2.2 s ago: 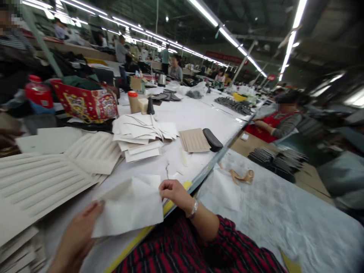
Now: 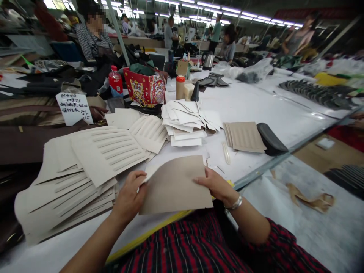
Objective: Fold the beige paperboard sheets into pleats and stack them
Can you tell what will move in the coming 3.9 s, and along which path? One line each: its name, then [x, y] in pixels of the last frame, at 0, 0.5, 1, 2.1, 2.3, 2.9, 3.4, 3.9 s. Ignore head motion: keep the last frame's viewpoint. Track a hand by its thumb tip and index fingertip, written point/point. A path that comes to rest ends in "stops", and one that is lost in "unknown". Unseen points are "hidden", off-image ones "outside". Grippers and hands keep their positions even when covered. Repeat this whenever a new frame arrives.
left hand: [149, 183]/[152, 177] [163, 186]/[157, 176] [162, 185]/[155, 176] [159, 186]/[153, 177] [157, 188]/[152, 177] [151, 191]/[149, 179] [156, 190]/[155, 175] [192, 203]/[195, 197]
right hand: [196, 179]/[191, 171] [196, 186]/[192, 179] [196, 186]/[199, 185] [197, 189]/[196, 187] [196, 189]/[196, 187] [194, 190]/[197, 189] [195, 189]/[196, 188] [194, 177]/[196, 177]

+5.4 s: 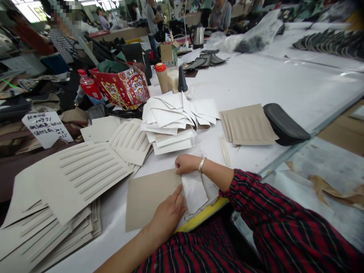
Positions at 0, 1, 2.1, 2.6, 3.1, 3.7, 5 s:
beige sheet with white back: [154, 197] [151, 199] [151, 190] [154, 198] [153, 201] [156, 199] [158, 197]
left hand: [183, 208]/[184, 205] [138, 243]/[145, 227] [150, 201]/[150, 198] [145, 193]/[144, 189] [153, 190]/[154, 179] [143, 194]/[142, 182] [166, 199]/[163, 181]
right hand: [179, 173]/[179, 172] [179, 227]/[167, 221] [163, 199]/[162, 193] [164, 187]/[164, 185] [155, 184]/[152, 181] [182, 209]/[175, 200] [199, 155]/[200, 159]

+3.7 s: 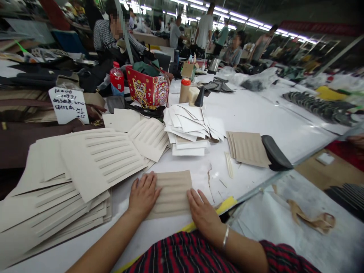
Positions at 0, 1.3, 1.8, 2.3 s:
ivory creasing tool: [229, 165] [231, 162] [198, 190] [198, 187]
left hand: [158, 187]/[158, 176] [179, 196]/[176, 180] [180, 192]/[177, 177] [150, 215]/[149, 193]
right hand: [193, 207]/[186, 199] [216, 163]/[215, 166] [190, 180]/[188, 190] [184, 196]/[183, 199]

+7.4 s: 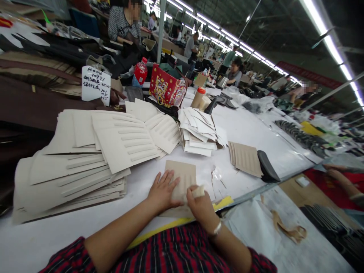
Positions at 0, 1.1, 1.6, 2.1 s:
ivory creasing tool: [195, 193] hidden [186, 194] hidden
left hand: [181, 205]/[179, 179] [170, 206]/[173, 177] [170, 206]/[170, 172] [170, 206]/[170, 172]

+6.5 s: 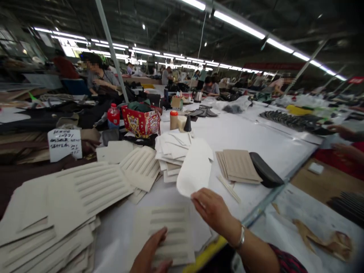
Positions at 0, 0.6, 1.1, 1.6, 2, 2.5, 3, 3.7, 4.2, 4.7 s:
beige sheet with white back: [195, 168] [187, 251] [185, 249] [185, 247] [187, 249] [161, 248] [165, 250] [163, 235] [162, 229] [159, 228]
thin white backing paper: [195, 168] [190, 233] [184, 232] [185, 230] [187, 230] [193, 231] [289, 265] [286, 259] stops
right hand: [195, 197]/[191, 195] [170, 268]/outside outside outside outside [228, 239]/[224, 240] [300, 263]/[295, 250] [166, 253]/[164, 221] [190, 241]/[183, 226] [185, 223]/[181, 223]

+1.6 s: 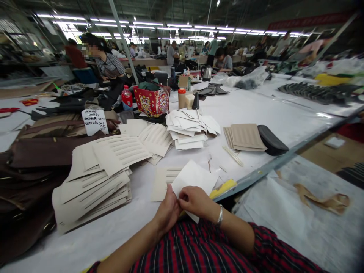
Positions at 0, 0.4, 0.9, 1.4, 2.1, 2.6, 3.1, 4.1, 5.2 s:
beige sheet with white back: [193, 183] [194, 183] [177, 184] [179, 183] [177, 169] [177, 170] [174, 176] [176, 178] [177, 179]
thin white backing paper: [194, 181] [195, 181] [200, 184] [279, 206] [277, 203] stops
left hand: [171, 183]/[187, 180] [170, 183]/[187, 179] [170, 183]/[173, 182] [170, 175]/[172, 173] [158, 175]/[166, 165] [164, 179]/[166, 173] [161, 176]/[161, 175] [167, 180]/[162, 172] [169, 182]/[162, 173]
right hand: [182, 201]/[181, 201] [181, 200]/[180, 201] [226, 181]/[223, 182] [284, 195]/[282, 190] [180, 177]/[177, 162] [197, 173]/[191, 168] [193, 174]/[191, 176] [198, 185]/[201, 187] [201, 185]/[201, 186]

